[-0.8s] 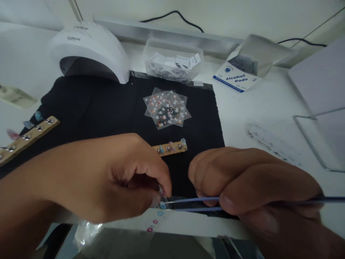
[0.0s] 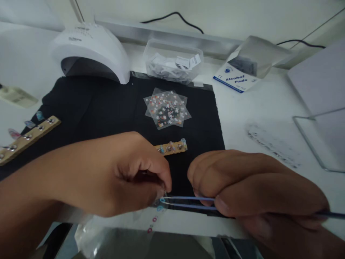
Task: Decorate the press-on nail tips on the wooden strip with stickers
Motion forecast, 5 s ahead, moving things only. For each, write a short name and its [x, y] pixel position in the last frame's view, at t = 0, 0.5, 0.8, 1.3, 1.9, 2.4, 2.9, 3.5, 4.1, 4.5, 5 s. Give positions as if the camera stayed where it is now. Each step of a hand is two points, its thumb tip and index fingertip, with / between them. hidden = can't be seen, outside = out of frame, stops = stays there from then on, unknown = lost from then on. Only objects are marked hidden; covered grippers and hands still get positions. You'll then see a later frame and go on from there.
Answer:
purple tweezers: hidden [262, 207] [261, 191] [255, 173] [244, 168] [244, 170] [245, 171] [247, 171] [252, 176] [254, 181] [277, 165]
clear sticker sheet with pink and blue rings: [147, 215] [150, 209] [152, 206] [153, 209] [153, 209] [152, 208] [151, 207] [150, 205] [149, 205] [148, 194] [130, 113]
small blue ring sticker: [163, 200] [164, 196] [166, 194] [168, 197] [168, 198] [167, 200] [166, 199] [165, 199] [167, 201] [168, 212] [173, 171]
left hand: [150, 188]/[159, 210] [160, 182]/[176, 193] [165, 179]/[182, 193] [165, 181]/[184, 195] [165, 182]/[184, 197] [164, 186]/[184, 202] [166, 184]/[183, 203] [167, 181]/[178, 196] [165, 182]/[175, 195] [166, 174]/[173, 186] [133, 88]/[135, 79]

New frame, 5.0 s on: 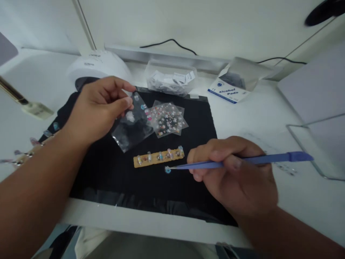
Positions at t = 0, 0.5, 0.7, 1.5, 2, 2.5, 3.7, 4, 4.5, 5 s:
purple tweezers: [243, 161] [240, 155] [242, 151] [218, 156] [207, 152] [204, 152] stops
clear sticker sheet with pink and blue rings: [132, 122] [138, 128] [136, 118] stops
small blue ring sticker: [168, 170] [164, 151] [167, 147] [155, 146] [151, 146] stops
left hand: [135, 102]/[137, 95] [138, 127]/[146, 120] [143, 167]/[151, 147] [142, 158]/[143, 151] [147, 153]/[147, 149] [148, 150]/[146, 151] [148, 151]/[145, 150] [148, 151]/[145, 151] [148, 151]/[145, 151] [148, 152]/[149, 147]
right hand: [225, 150]/[213, 158] [209, 143]/[205, 147] [211, 139]/[208, 142] [190, 147]/[180, 149] [182, 145]/[174, 147] stops

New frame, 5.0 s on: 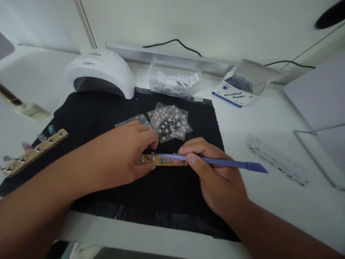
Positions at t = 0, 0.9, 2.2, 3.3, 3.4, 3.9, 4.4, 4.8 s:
purple tweezers: [211, 161] [212, 162] [229, 147] [197, 188] [188, 186] [178, 182] stops
left hand: [150, 159]/[151, 154] [150, 156]/[151, 165] [151, 151]/[154, 161] [152, 150]/[158, 160] [154, 151]/[159, 161] [156, 151]/[159, 161] [151, 147]/[160, 157] [155, 150]/[158, 161]
right hand: [187, 151]/[178, 156] [186, 152]/[178, 156] [205, 134]/[202, 137] [176, 189]/[175, 188] [171, 184]/[172, 187] [169, 180]/[170, 186] stops

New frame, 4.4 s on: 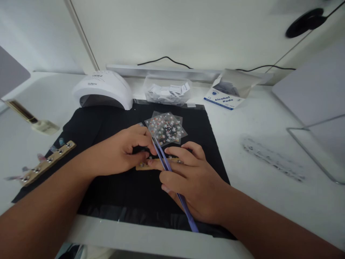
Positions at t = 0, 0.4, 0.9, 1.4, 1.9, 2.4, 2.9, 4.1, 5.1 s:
purple tweezers: [174, 181] [173, 182] [172, 181] [200, 164] [239, 141] [231, 143] [228, 144] [246, 216] [247, 220]
clear sticker sheet with pink and blue rings: [138, 125] [138, 125] [138, 125] [142, 138] [141, 138] [141, 139] [140, 136] [164, 148] [167, 173]
left hand: [148, 152]/[156, 160] [151, 154]/[154, 163] [152, 155]/[154, 166] [134, 127]/[139, 128] [141, 142]/[133, 119] [141, 144]/[139, 118] [139, 141]/[139, 116] [155, 153]/[176, 132] [160, 167]/[171, 151]

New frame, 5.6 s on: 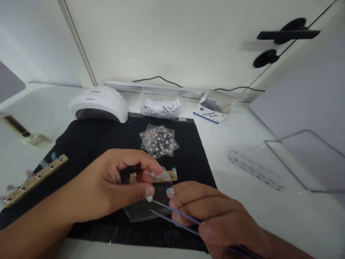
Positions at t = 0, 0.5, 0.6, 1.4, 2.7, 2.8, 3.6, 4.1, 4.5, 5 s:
purple tweezers: [211, 234] [209, 233] [209, 233] [222, 198] [222, 206] [222, 207] [219, 206] [217, 206] [216, 206] [215, 203]
clear sticker sheet with pink and blue rings: [149, 196] [149, 202] [150, 200] [156, 197] [157, 206] [157, 205] [156, 207] [157, 210] [159, 212] [156, 212]
left hand: [153, 188]/[161, 177] [153, 195]/[161, 185] [155, 194]/[160, 187] [155, 194]/[161, 194] [160, 201]/[161, 205] [160, 201]/[161, 206] [158, 205]/[155, 207] [158, 208]/[155, 209] [157, 210]/[154, 209] [159, 202]/[166, 190]

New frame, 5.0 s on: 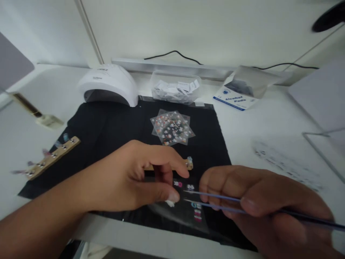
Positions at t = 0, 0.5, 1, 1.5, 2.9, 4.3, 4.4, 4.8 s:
purple tweezers: [267, 210] [258, 200] hidden hidden [291, 215] [288, 222] [288, 223] [290, 218]
clear sticker sheet with pink and blue rings: [175, 206] [176, 192] [175, 196] [179, 196] [181, 210] [174, 215] [174, 216] [168, 219]
left hand: [179, 195]/[188, 183] [183, 188]/[190, 177] [180, 187]/[188, 180] [179, 191]/[185, 195] [179, 193]/[185, 203] [181, 195]/[186, 206] [180, 195]/[186, 206] [180, 191]/[186, 204]
right hand: [288, 222]/[249, 216] [278, 198]/[244, 197] unknown

